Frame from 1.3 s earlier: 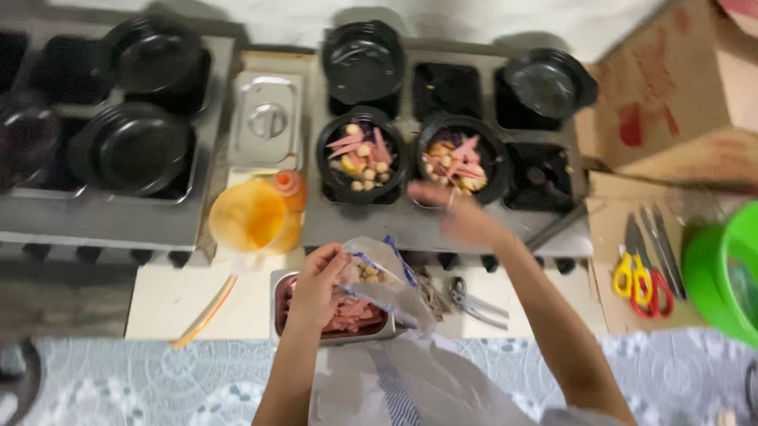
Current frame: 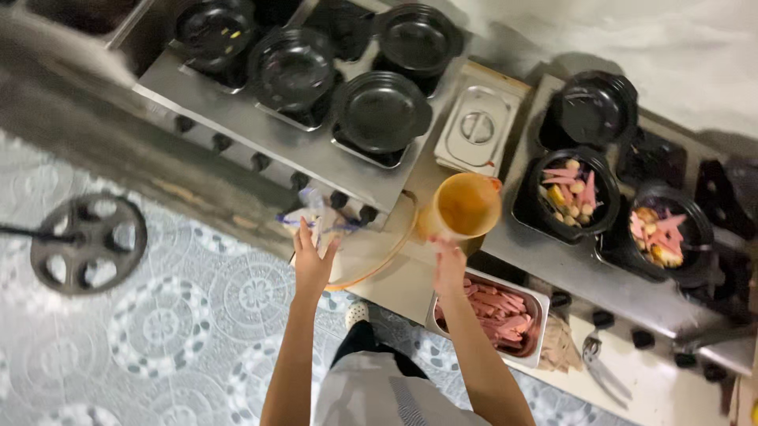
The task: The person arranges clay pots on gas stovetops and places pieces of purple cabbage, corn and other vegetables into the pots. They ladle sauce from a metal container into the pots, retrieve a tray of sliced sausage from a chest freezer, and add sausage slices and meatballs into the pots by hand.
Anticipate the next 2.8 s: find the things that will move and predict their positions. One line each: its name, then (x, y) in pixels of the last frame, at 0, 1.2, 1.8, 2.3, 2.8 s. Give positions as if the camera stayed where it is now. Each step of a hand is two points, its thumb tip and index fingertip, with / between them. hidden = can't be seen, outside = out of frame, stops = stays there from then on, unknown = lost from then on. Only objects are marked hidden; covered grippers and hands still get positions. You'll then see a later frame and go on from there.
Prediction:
translucent orange plastic pitcher: (463, 208) outside outside outside outside
left hand: (336, 237)/(300, 211) outside outside outside outside
right hand: (441, 233)/(441, 230) outside outside outside outside

